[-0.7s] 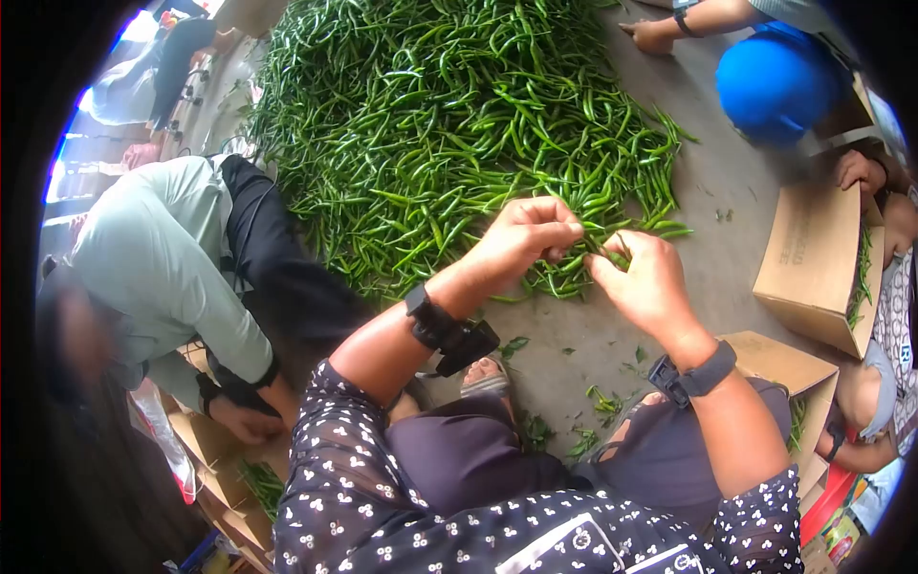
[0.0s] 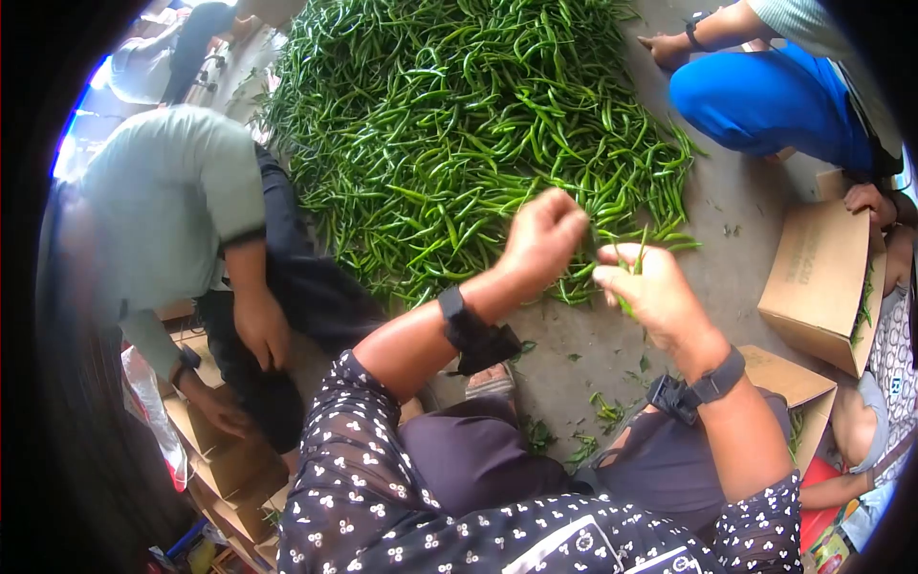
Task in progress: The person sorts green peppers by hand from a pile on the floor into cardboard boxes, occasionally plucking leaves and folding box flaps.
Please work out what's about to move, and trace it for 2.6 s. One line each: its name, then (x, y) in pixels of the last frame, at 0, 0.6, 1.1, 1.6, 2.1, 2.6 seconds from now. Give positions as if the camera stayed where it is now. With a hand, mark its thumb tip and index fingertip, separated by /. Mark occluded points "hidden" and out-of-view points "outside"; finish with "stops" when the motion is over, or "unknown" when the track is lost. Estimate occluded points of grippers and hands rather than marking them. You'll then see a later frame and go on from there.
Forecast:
bunch of green peppers: (628, 278) (632, 283) (626, 267) (639, 263) (637, 246) (613, 261)
green pepper with leaf: hidden hidden (439, 137) (500, 157) (605, 235) hidden
left hand: (574, 208)/(571, 215) (394, 152)/(387, 138) (427, 138)/(428, 135) (511, 149)/(501, 141) (586, 239)/(591, 236) (575, 262)/(579, 251)
right hand: (594, 274)/(593, 274) (616, 253)/(610, 244) (605, 251)/(599, 240) (621, 242)/(616, 234) (612, 248)/(616, 226) (600, 274)/(610, 266)

